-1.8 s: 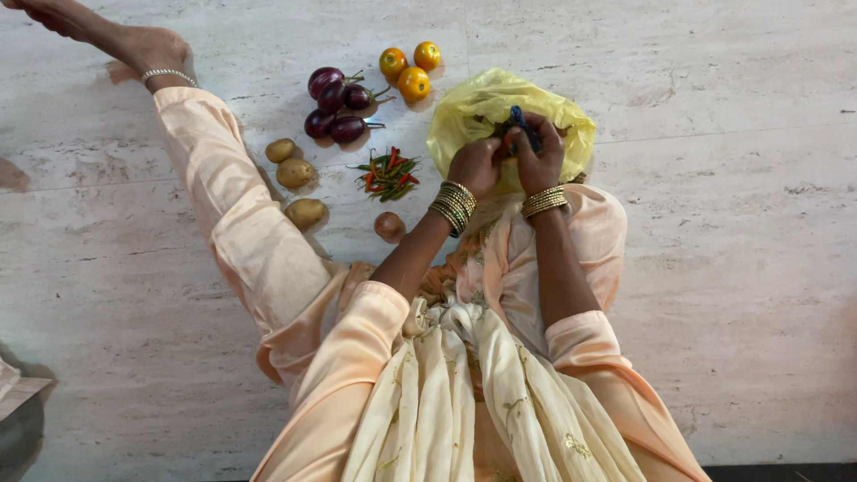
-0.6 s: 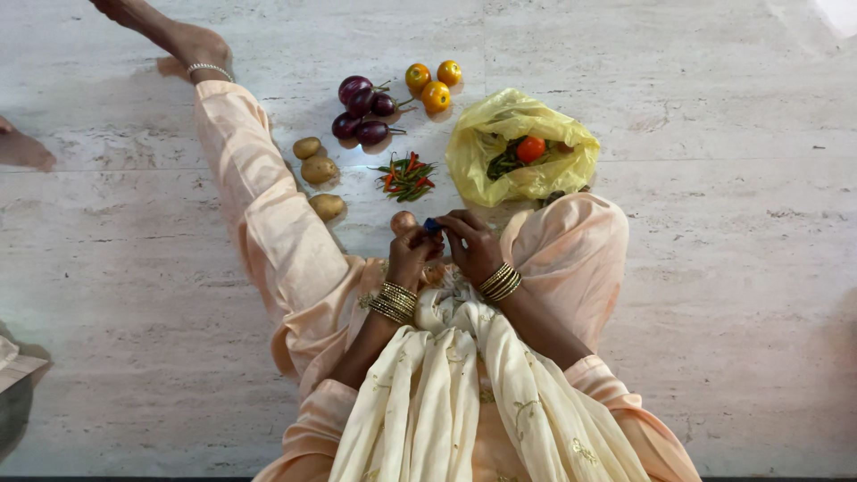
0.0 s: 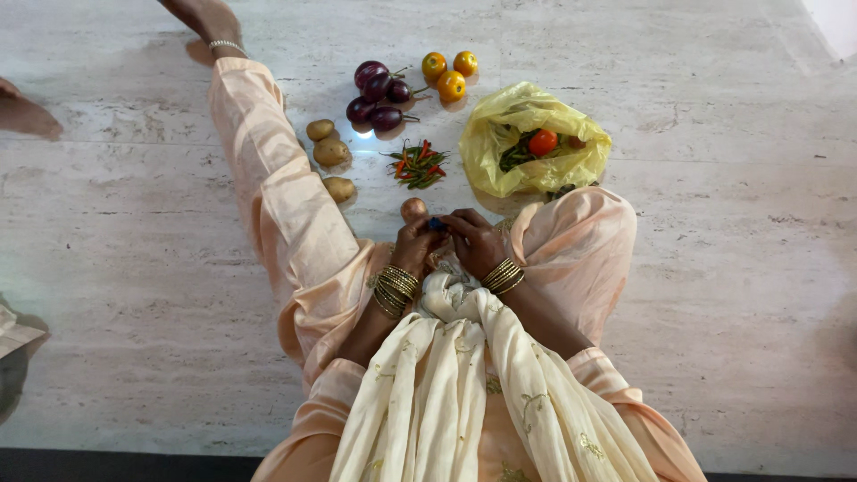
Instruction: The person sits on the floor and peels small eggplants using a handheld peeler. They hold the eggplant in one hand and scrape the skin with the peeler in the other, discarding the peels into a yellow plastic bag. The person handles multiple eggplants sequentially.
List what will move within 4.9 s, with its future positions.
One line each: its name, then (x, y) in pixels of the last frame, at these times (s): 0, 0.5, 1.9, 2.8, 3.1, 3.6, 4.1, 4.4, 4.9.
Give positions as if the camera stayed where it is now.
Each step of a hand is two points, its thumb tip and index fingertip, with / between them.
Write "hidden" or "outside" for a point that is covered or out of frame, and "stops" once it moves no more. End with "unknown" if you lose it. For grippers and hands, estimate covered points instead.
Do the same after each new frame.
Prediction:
blue handheld peeler: (438, 224) (454, 222) (444, 221) (439, 214) (445, 208) (442, 211) (438, 215) (446, 209) (440, 213)
right hand: (453, 231)/(443, 219) (466, 228)/(459, 215) (456, 227)/(448, 212) (454, 221)/(446, 211) (458, 213)/(451, 203) (457, 216)/(450, 207) (454, 219)/(447, 210) (458, 212)/(452, 202) (455, 219)/(448, 208)

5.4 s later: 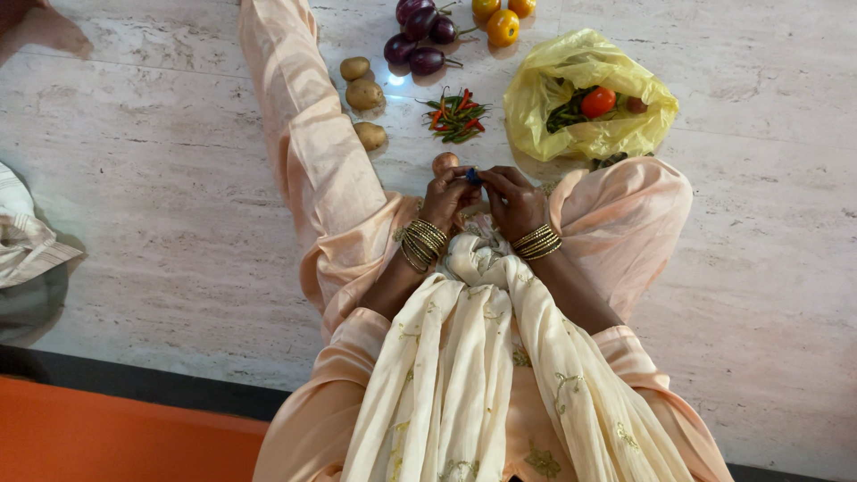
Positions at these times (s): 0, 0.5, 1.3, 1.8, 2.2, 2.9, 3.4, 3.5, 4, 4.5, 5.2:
blue handheld peeler: (474, 177) (479, 176) (482, 174) (489, 177) (593, 119) (611, 120) (532, 176) (510, 187) (498, 191) stops
small orange-tan vegetable piece: hidden hidden (462, 164) (439, 119) hidden hidden hidden hidden hidden hidden hidden
left hand: (471, 181)/(475, 173) (476, 185)/(479, 175) (462, 168)/(464, 160) (442, 122)/(437, 114) (546, 136)/(547, 130) (585, 122)/(584, 127) (498, 182)/(498, 174) (489, 195)/(492, 182) (488, 196)/(492, 183) (493, 190)/(499, 178) (491, 192)/(497, 178)
right hand: (491, 186)/(484, 173) (492, 180)/(487, 169) (493, 180)/(489, 168) (496, 183)/(494, 169) (593, 134)/(600, 118) (611, 128)/(620, 117) (537, 186)/(538, 167) (519, 196)/(517, 179) (511, 199)/(507, 184) (515, 191)/(512, 177) (512, 192)/(506, 180)

